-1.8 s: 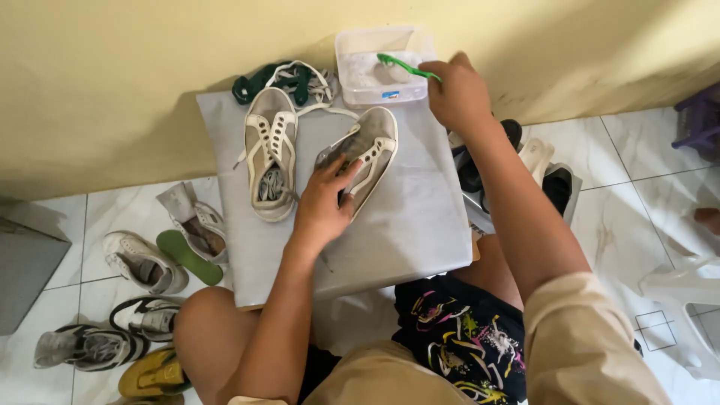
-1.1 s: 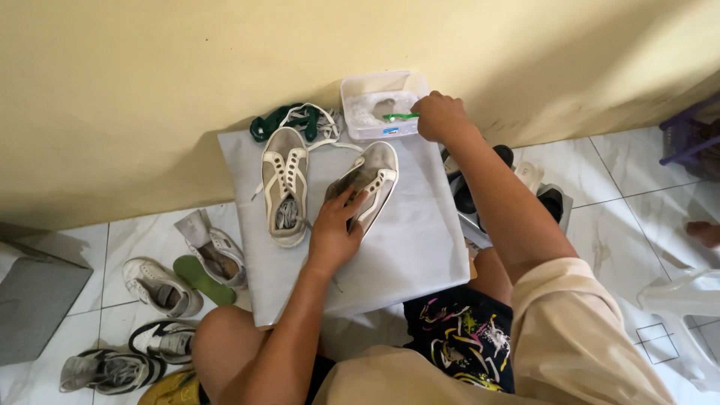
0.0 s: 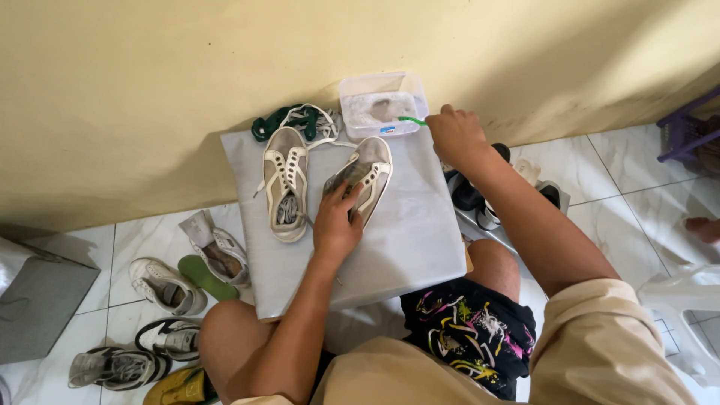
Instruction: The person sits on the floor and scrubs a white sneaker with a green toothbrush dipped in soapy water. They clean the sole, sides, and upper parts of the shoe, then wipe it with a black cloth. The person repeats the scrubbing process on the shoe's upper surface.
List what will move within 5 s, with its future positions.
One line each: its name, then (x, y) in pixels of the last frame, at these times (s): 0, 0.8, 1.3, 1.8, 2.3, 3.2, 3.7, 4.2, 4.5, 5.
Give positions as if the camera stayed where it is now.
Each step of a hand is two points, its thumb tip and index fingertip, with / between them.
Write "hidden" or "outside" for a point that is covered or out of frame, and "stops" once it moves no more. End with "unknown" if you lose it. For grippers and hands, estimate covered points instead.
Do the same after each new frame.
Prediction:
green toothbrush: (419, 120) (435, 119) (428, 121) (430, 121) (450, 124) (408, 201) (383, 207) (386, 205) (384, 207) (381, 200)
left hand: (357, 216)/(362, 185) (357, 215)/(363, 185) (358, 215)/(364, 184) (358, 216)/(365, 187) (369, 220)/(359, 206) (338, 219)/(327, 220) (336, 216)/(327, 218) (336, 217)/(329, 222) (333, 220)/(328, 226) (330, 220)/(325, 225)
right hand: (446, 134)/(434, 129) (462, 137)/(450, 123) (453, 144)/(442, 124) (460, 148)/(445, 127) (469, 154)/(462, 133) (434, 208)/(427, 198) (417, 215)/(403, 209) (414, 211)/(402, 207) (412, 211)/(401, 208) (409, 208)/(397, 203)

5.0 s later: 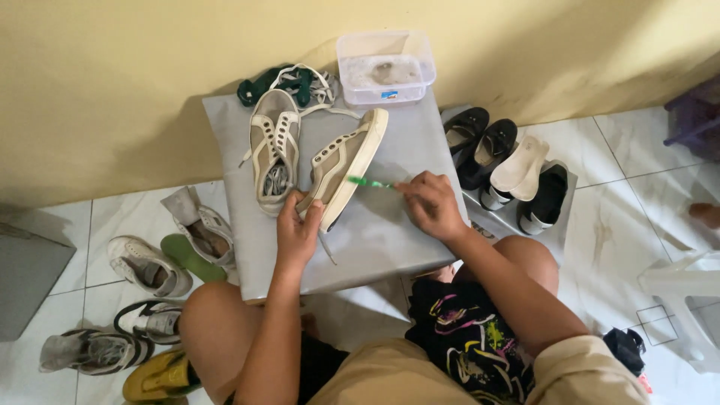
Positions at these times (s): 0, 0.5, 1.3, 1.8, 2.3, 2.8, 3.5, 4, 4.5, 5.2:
green toothbrush: (377, 185) (392, 153) (403, 133) (399, 131) (398, 147) (399, 154) (371, 202) (378, 177) (388, 161) (376, 177)
right hand: (407, 194)/(394, 188) (419, 163)/(411, 160) (429, 143)/(424, 138) (425, 140)/(417, 136) (425, 154)/(420, 154) (426, 161)/(421, 158) (402, 195)/(394, 197) (413, 180)/(401, 179) (415, 169)/(410, 166) (407, 181)/(398, 179)

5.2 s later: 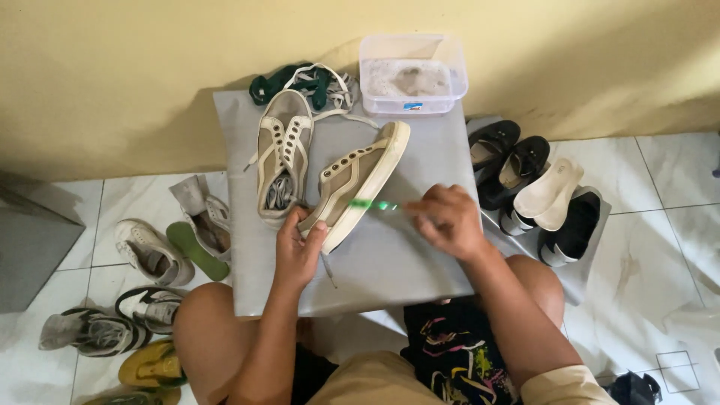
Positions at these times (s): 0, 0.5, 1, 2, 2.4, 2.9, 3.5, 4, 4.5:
green toothbrush: (380, 205) (358, 237) (367, 229) (389, 193) (394, 193) (437, 82) (409, 80) (424, 95) (440, 87)
white and beige unlaced sneaker: (357, 186) (357, 184) (357, 187) (354, 185) (352, 186) (345, 190) stops
right hand: (413, 213)/(403, 208) (392, 238)/(385, 233) (403, 234)/(393, 229) (417, 205)/(416, 204) (425, 206)/(419, 202) (461, 97)/(452, 89) (428, 82)/(436, 88) (444, 82)/(449, 91) (471, 85)/(461, 87)

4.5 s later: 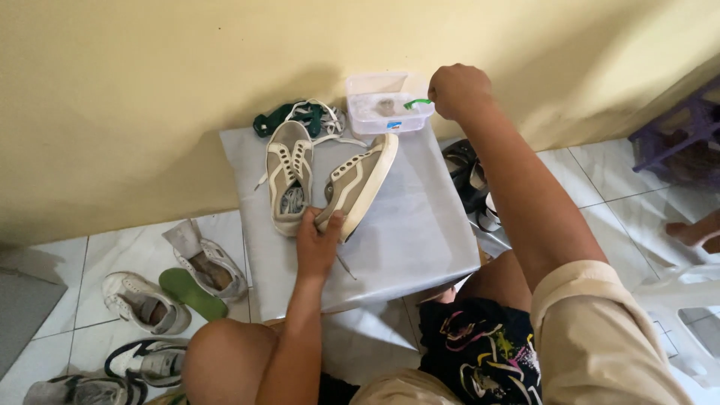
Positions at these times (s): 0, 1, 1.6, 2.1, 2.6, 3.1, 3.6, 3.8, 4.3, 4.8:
green toothbrush: (422, 101) (418, 107) (414, 96) (434, 94) (440, 105) (438, 114) (452, 122) (457, 129) (419, 174) (384, 211)
white and beige unlaced sneaker: (359, 188) (362, 185) (361, 184) (361, 185) (364, 183) (364, 179) (372, 180) (369, 180) (379, 195) (370, 189)
left hand: (338, 216)/(334, 220) (339, 215)/(334, 218) (338, 216)/(332, 220) (338, 216)/(333, 218) (341, 212)/(336, 218) (344, 209)/(338, 218) (346, 207)/(344, 217) (339, 207)/(340, 217) (331, 203)/(340, 217) (336, 214)/(337, 225)
right hand: (446, 96)/(438, 100) (431, 91)/(436, 96) (430, 79)/(436, 80) (466, 73)/(454, 78) (473, 98)/(461, 102) (465, 116)/(459, 123) (479, 137)/(464, 126) (480, 145)/(468, 133) (438, 178)/(431, 171) (408, 205)/(402, 204)

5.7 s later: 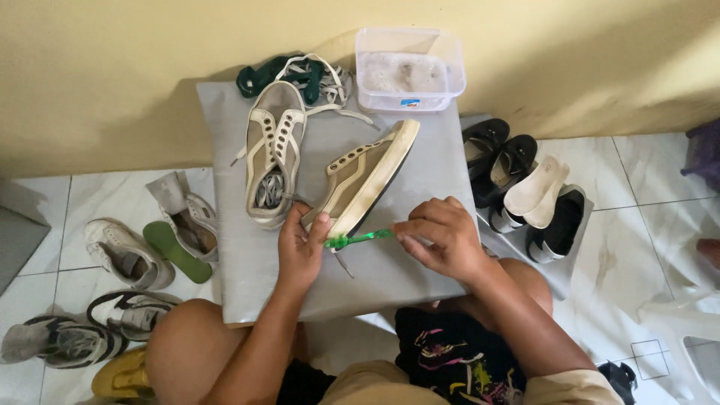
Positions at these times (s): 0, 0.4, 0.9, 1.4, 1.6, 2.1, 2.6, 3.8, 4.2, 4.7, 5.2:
green toothbrush: (366, 236) (384, 216) (373, 224) (409, 182) (431, 165) (422, 174) (441, 150) (372, 226) (409, 185) (433, 157) (430, 154)
right hand: (396, 231)/(395, 232) (412, 215)/(410, 214) (406, 221)/(402, 218) (441, 188)/(437, 187) (454, 175)/(453, 171) (445, 178)/(444, 175) (458, 159)/(459, 153) (403, 229)/(400, 224) (433, 193)/(432, 190) (454, 169)/(455, 165) (450, 164)/(450, 160)

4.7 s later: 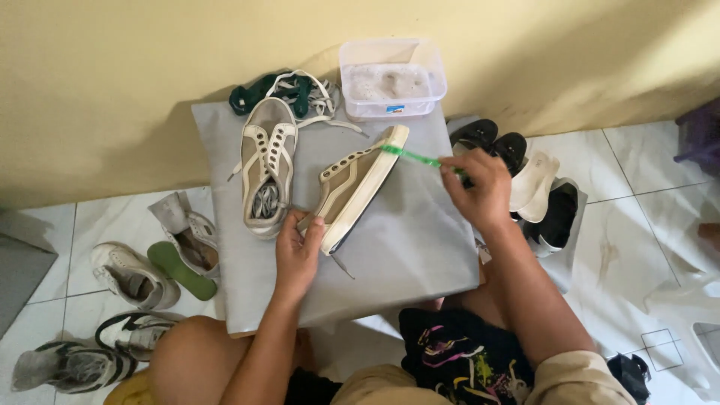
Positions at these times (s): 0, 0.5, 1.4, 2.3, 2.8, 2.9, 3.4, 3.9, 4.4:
green toothbrush: (421, 159) (418, 155) (423, 158) (388, 199) (392, 194) (398, 192) (389, 218) (379, 227) (387, 201)
right hand: (442, 169)/(442, 165) (438, 164)/(438, 160) (445, 166)/(445, 160) (412, 203)/(412, 199) (416, 200)/(416, 195) (423, 199)/(419, 194) (416, 224)/(412, 220) (419, 234)/(400, 230) (428, 212)/(408, 205)

